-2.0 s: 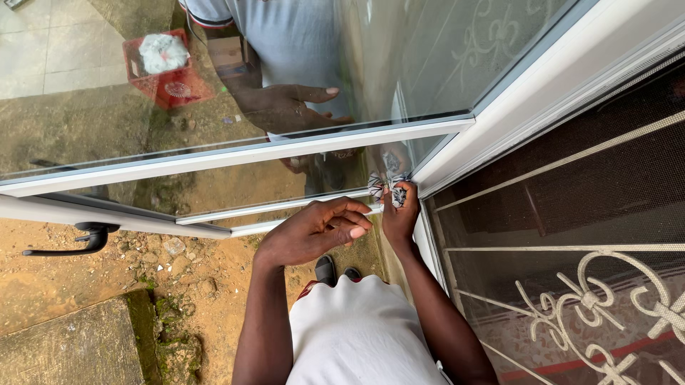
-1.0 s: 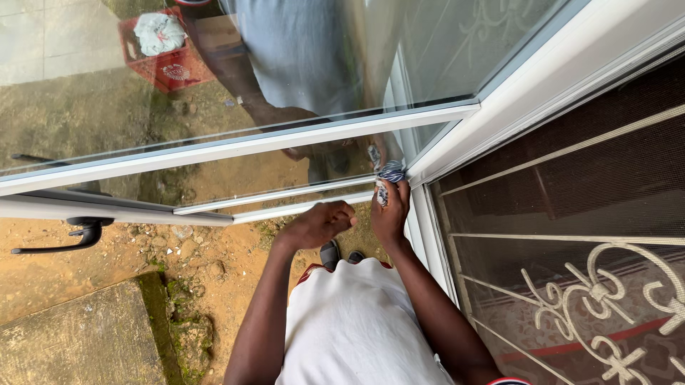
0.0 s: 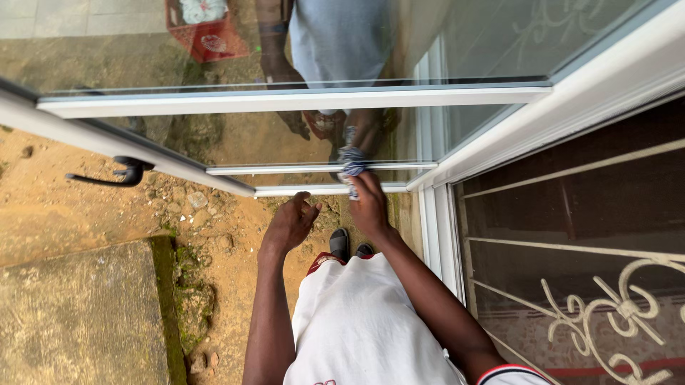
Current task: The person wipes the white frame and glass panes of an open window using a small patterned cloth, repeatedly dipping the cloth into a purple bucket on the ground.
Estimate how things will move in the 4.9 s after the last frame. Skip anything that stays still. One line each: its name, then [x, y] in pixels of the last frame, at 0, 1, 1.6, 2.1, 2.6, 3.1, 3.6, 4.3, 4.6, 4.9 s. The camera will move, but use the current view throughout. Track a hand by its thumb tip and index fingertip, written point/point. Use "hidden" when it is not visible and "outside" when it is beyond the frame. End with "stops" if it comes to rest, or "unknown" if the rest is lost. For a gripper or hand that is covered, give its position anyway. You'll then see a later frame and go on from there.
small patterned cloth: [352, 168] [227, 153] [216, 155] [194, 130] [224, 157] [216, 161] [177, 150] [197, 163] [196, 161] [131, 95]
left hand: [320, 204]/[307, 196] [251, 184]/[242, 180] [233, 171]/[219, 170] [215, 168]/[217, 160] [242, 169]/[216, 152] [223, 171]/[217, 166] [167, 183]/[128, 175] [165, 163]/[150, 160] [200, 172]/[195, 169] [128, 111]/[109, 99]
right hand: [355, 193]/[351, 172] [240, 173]/[227, 153] [227, 176]/[211, 156] [205, 149]/[192, 128] [238, 167]/[222, 154] [232, 177]/[207, 149] [187, 160]/[170, 141] [208, 172]/[201, 162] [206, 175]/[194, 157] [212, 188]/[201, 165]

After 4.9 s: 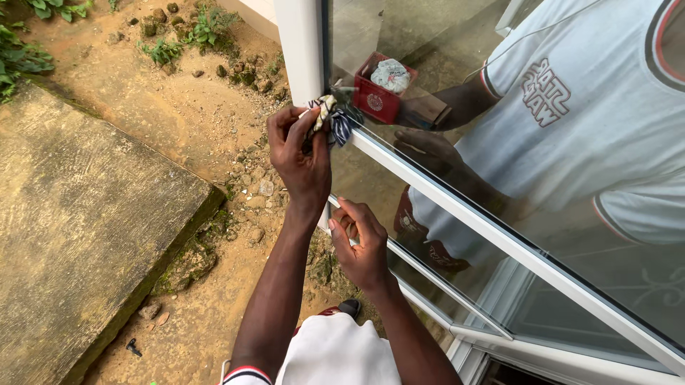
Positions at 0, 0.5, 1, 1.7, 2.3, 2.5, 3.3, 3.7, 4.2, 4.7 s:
small patterned cloth: [330, 120] [401, 171] [547, 280] outside outside outside outside outside outside [529, 379]
left hand: [317, 128]/[314, 114] [395, 181]/[393, 167] [524, 298]/[551, 284] outside outside outside outside outside outside [467, 361]/[473, 353]
right hand: [331, 224]/[338, 201] [407, 250]/[407, 239] [531, 330]/[539, 320] outside outside outside outside outside outside [520, 383]/outside

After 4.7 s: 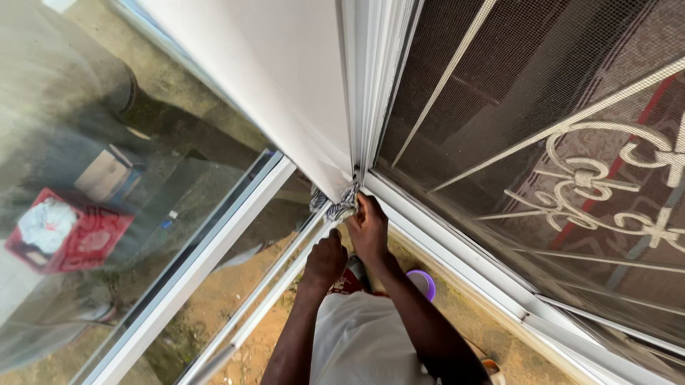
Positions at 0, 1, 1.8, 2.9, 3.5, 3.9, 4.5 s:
small patterned cloth: [342, 205] [350, 205] [334, 314] [329, 175] [324, 200] [330, 182] [334, 273]
left hand: [340, 247]/[335, 237] [337, 236]/[340, 223] [328, 322]/[333, 293] [307, 229]/[313, 219] [306, 224]/[310, 218] [301, 225]/[305, 220] [296, 259]/[300, 250]
right hand: [347, 214]/[355, 192] [354, 215]/[359, 199] [338, 335]/[336, 312] [325, 179]/[328, 174] [318, 199]/[326, 202] [325, 181]/[335, 187] [332, 269]/[339, 266]

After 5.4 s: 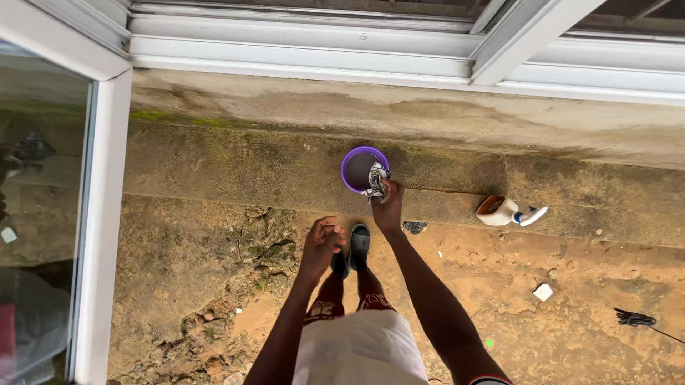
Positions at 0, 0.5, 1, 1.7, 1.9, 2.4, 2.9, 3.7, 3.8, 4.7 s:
small patterned cloth: [376, 182] [369, 163] [367, 175] [362, 202] [356, 191] [349, 182] [350, 170] [345, 187] [358, 192] [349, 174]
small purple bucket: [364, 170] [370, 163] [368, 175] [361, 206] [359, 196] [366, 182] [365, 174] [365, 181] stops
left hand: [336, 225]/[333, 218] [340, 218]/[338, 216] [329, 227]/[325, 223] [332, 216]/[326, 220] [330, 210]/[324, 212] [336, 197]/[330, 201] [338, 193]/[332, 197] [336, 195]/[329, 198] [335, 197]/[328, 199] [337, 201]/[328, 203]
right hand: [374, 194]/[383, 178] [376, 175]/[380, 180] [378, 188]/[384, 193] [393, 221]/[395, 221] [388, 205]/[400, 191] [349, 190]/[352, 165] [349, 194]/[353, 165] [342, 200]/[342, 180] [342, 191]/[342, 175] [333, 179]/[341, 172]

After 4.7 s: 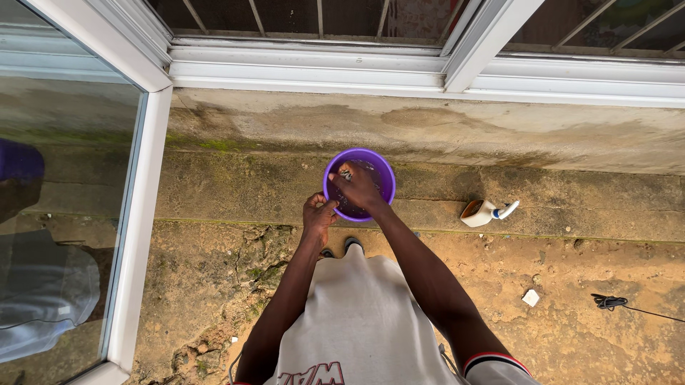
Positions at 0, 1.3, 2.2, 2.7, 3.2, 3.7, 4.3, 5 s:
small patterned cloth: [346, 176] [357, 199] [355, 188] [349, 193] [350, 193] [353, 190] [352, 189] [365, 207]
right hand: [333, 179]/[340, 174] [360, 156]/[357, 174] [351, 171]/[347, 167] [349, 158]/[349, 175] [348, 159]/[350, 179] [351, 161]/[360, 178] [364, 153]/[362, 180] [375, 172]/[384, 175]

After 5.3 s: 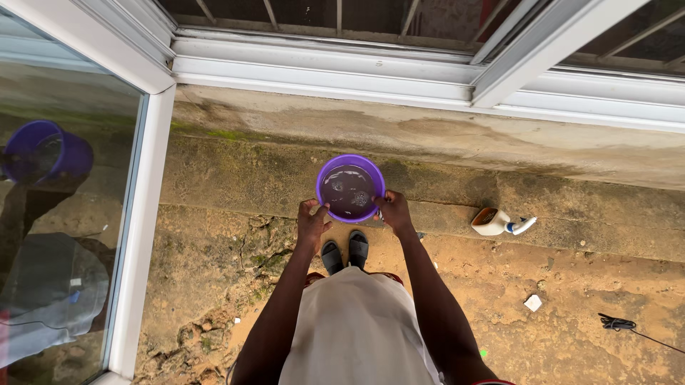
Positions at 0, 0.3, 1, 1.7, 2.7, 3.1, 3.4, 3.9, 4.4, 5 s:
small patterned cloth: [378, 215] [372, 215] [362, 216] [347, 201] hidden hidden hidden hidden [303, 224] [291, 280]
left hand: [326, 206]/[319, 206] [321, 217]/[320, 216] [323, 236]/[325, 236] [348, 213]/[334, 195] [372, 175]/[343, 153] [353, 158]/[352, 164] [345, 160]/[351, 168] [292, 189]/[306, 193] [207, 261]/[207, 252] [116, 357]/[131, 338]
right hand: [374, 198]/[375, 205] [365, 201]/[368, 209] [358, 200]/[360, 205] [353, 179]/[348, 192] [342, 149]/[341, 169] [341, 160]/[337, 169] [335, 167]/[332, 178] [297, 216]/[306, 218] [294, 204]/[298, 207] [292, 275]/[290, 262]

